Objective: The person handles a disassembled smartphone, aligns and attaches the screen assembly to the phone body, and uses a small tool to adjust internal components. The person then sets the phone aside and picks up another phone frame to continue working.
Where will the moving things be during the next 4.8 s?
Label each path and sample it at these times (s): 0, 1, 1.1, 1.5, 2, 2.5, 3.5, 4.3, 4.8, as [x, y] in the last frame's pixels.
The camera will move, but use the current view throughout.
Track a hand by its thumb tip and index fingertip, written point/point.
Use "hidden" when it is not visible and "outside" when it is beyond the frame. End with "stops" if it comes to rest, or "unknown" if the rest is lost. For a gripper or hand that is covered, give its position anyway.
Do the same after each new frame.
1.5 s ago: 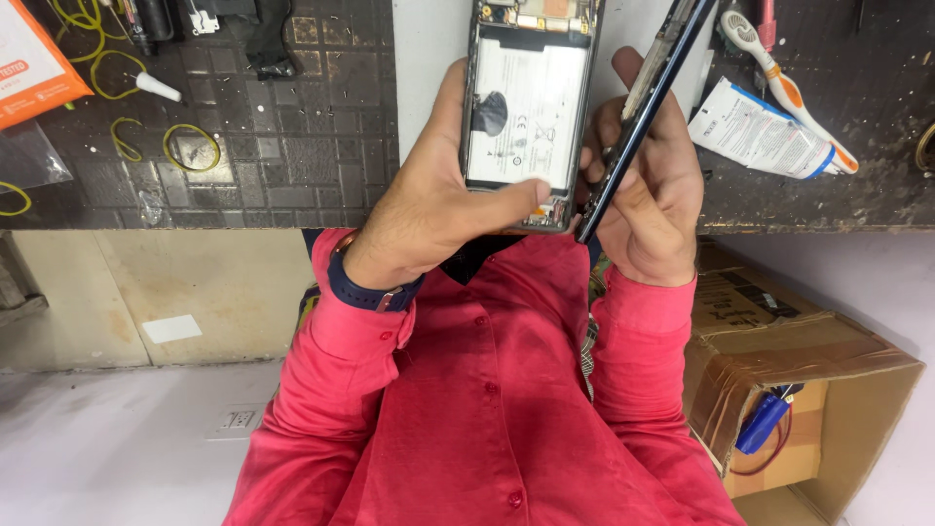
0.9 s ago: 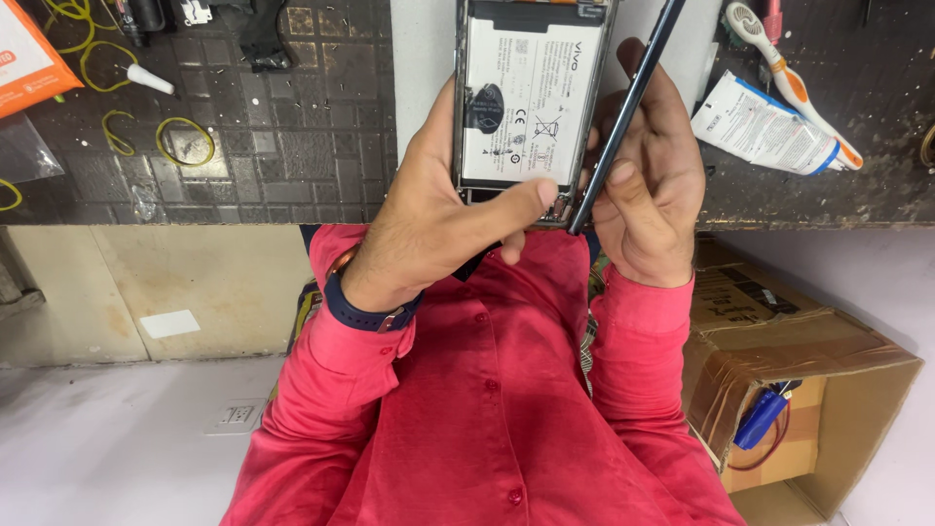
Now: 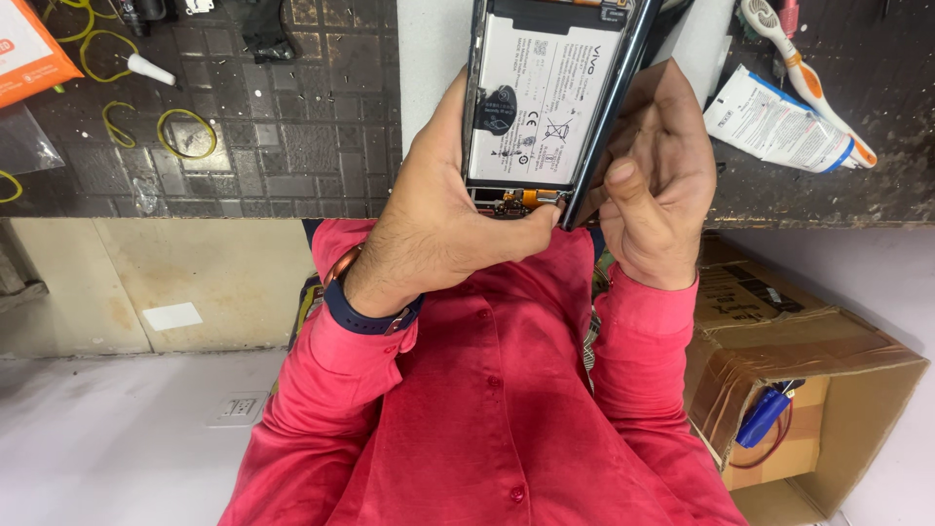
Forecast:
open phone body with white battery: [546, 61] [540, 67] [538, 68] [537, 71] [532, 74] [532, 74] [533, 71] [527, 70] [525, 72]
black phone screen assembly: [634, 80] [634, 85] [632, 86] [633, 87] [630, 89] [636, 87] [643, 82] [653, 82] [654, 82]
left hand: [550, 213]/[526, 75] [549, 208]/[514, 74] [549, 206]/[520, 81] [547, 213]/[510, 78] [547, 211]/[515, 92] [540, 213]/[495, 72] [542, 208]/[492, 74] [537, 202]/[489, 67] [538, 201]/[509, 86]
right hand: [620, 170]/[659, 65] [609, 172]/[662, 59] [611, 172]/[666, 57] [611, 173]/[662, 56] [605, 172]/[663, 55] [611, 177]/[667, 55] [610, 176]/[678, 60] [615, 173]/[697, 63] [616, 175]/[698, 69]

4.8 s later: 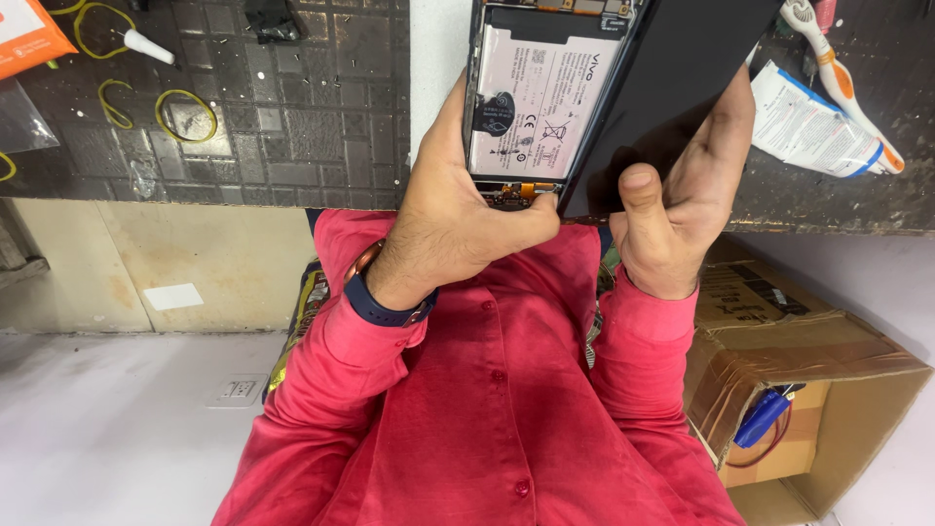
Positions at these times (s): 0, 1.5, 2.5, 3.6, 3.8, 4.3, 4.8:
open phone body with white battery: [544, 67] [532, 31] [518, 29] [500, 102] [503, 92] [506, 90] [510, 102]
black phone screen assembly: [675, 80] [746, 63] [747, 63] [745, 59] [737, 65] [740, 60] [732, 59]
left hand: [552, 199]/[527, 80] [493, 41]/outside [520, 81]/[556, 29] [533, 74]/[564, 48] [536, 64]/[565, 39] [537, 65]/[566, 46] [543, 81]/[571, 73]
right hand: [633, 174]/[720, 68] [729, 156]/[761, 53] [732, 157]/[768, 47] [736, 160]/[759, 53] [732, 162]/[751, 55] [735, 157]/[750, 51] [733, 146]/[749, 50]

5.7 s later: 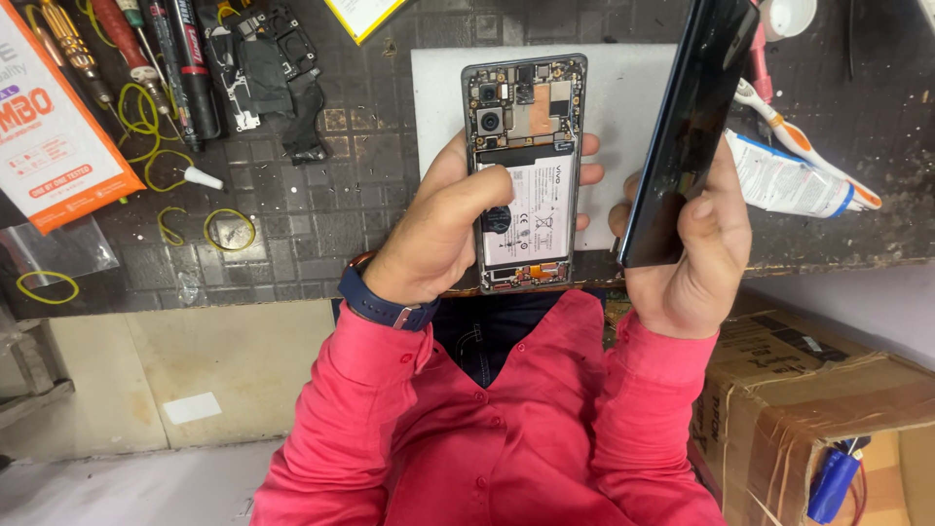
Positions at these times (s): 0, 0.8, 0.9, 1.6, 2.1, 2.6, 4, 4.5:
open phone body with white battery: [524, 168] [537, 163] [533, 162] [530, 124] [534, 141] [521, 151] [525, 136] [528, 140]
black phone screen assembly: [690, 124] [707, 118] [700, 123] [672, 127] [677, 134] [661, 140] [646, 141] [637, 147]
left hand: [515, 179]/[560, 109] [529, 163]/[552, 129] [523, 161]/[545, 125] [539, 129]/[510, 74] [544, 139]/[476, 131] [548, 285]/[468, 145] [530, 237]/[496, 183] [547, 244]/[513, 195]
right hand: [713, 198]/[697, 122] [712, 201]/[728, 114] [710, 198]/[718, 110] [682, 202]/[678, 130] [690, 194]/[685, 124] [676, 195]/[672, 126] [682, 205]/[672, 136] [667, 203]/[671, 137]

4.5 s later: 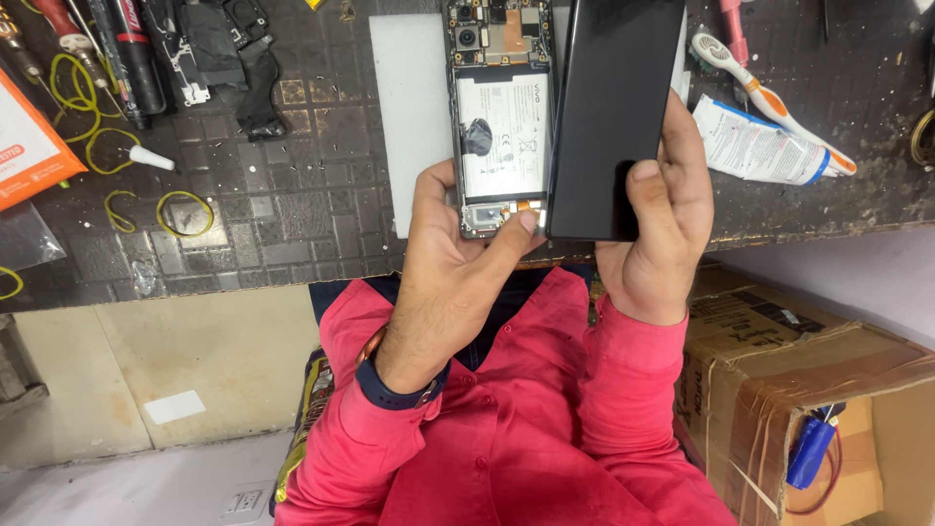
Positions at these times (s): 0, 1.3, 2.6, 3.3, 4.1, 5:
open phone body with white battery: [501, 102] [509, 103] [520, 111] stops
black phone screen assembly: [614, 105] [628, 104] [627, 111] stops
left hand: [524, 212]/[488, 162] [522, 229]/[497, 140] [536, 236]/[515, 157] [536, 236]/[515, 163] [531, 233]/[510, 151] [536, 245]/[503, 148]
right hand: [644, 163]/[648, 95] [650, 172]/[671, 96] [643, 184]/[670, 103] stops

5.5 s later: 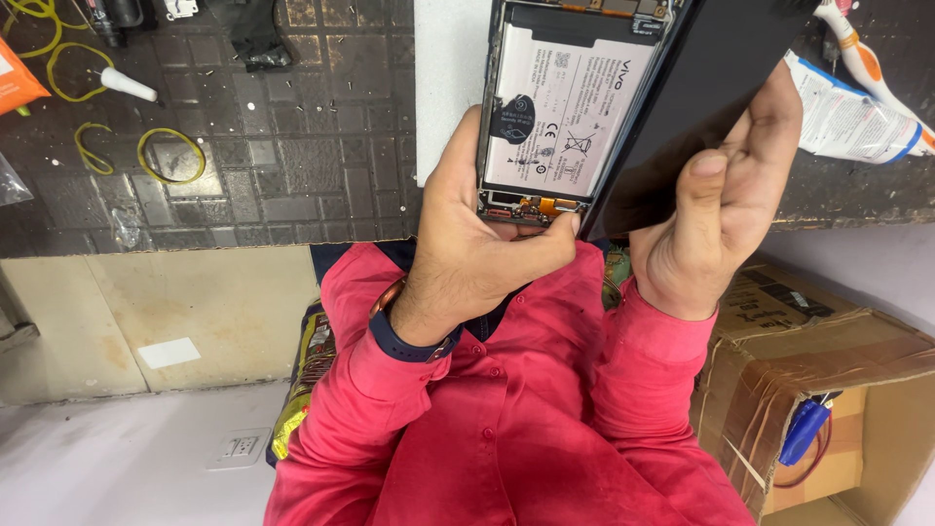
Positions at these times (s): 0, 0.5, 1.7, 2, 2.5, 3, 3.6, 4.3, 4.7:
open phone body with white battery: [570, 73] [570, 77] [570, 80] [569, 79] [567, 80] [581, 86] [639, 147] [640, 140] [635, 139]
black phone screen assembly: [697, 83] [696, 86] [701, 87] [699, 88] [699, 89] [727, 94] [753, 210] [749, 195] [744, 182]
left hand: [570, 221]/[545, 133] [567, 217]/[548, 127] [571, 223]/[546, 138] [573, 225]/[545, 136] [569, 222]/[545, 123] [568, 227]/[548, 129] [566, 269]/[547, 192] [568, 268]/[551, 185] [565, 264]/[544, 185]
right hand: [705, 160]/[752, 67] [700, 162]/[750, 65] [706, 162]/[756, 69] [704, 162]/[756, 65] [699, 161]/[751, 68] [703, 172]/[772, 77] [699, 192]/[717, 150] [697, 181]/[733, 140] [695, 172]/[739, 123]

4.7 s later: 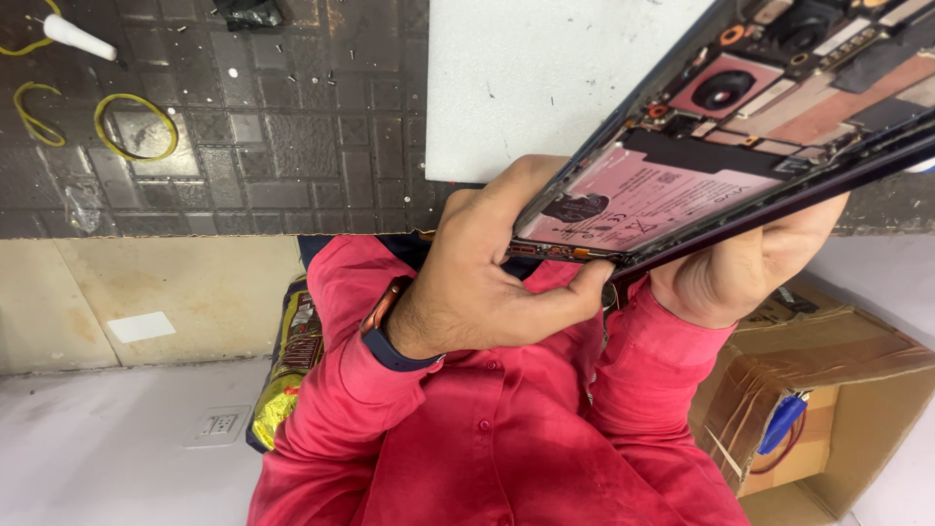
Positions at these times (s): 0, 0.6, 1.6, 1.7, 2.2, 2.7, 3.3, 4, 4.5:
open phone body with white battery: [709, 143] [703, 134] [691, 130] [687, 132] [687, 119] [681, 121] [662, 98] stops
black phone screen assembly: [801, 197] [794, 184] [792, 176] [793, 179] [790, 169] [790, 165] [785, 138] [776, 121] [778, 121]
left hand: [603, 274]/[593, 184] [603, 270]/[595, 182] [603, 270]/[590, 173] [606, 269]/[592, 175] [604, 267]/[593, 171] [605, 263]/[588, 170] [599, 255]/[580, 157] stops
right hand: [748, 180]/[805, 130] [744, 198]/[835, 114] [742, 196]/[828, 103] [738, 194]/[832, 103] [743, 193]/[820, 99] [736, 191]/[831, 98] [742, 183]/[828, 101] [744, 183]/[826, 95] [744, 179]/[829, 85]

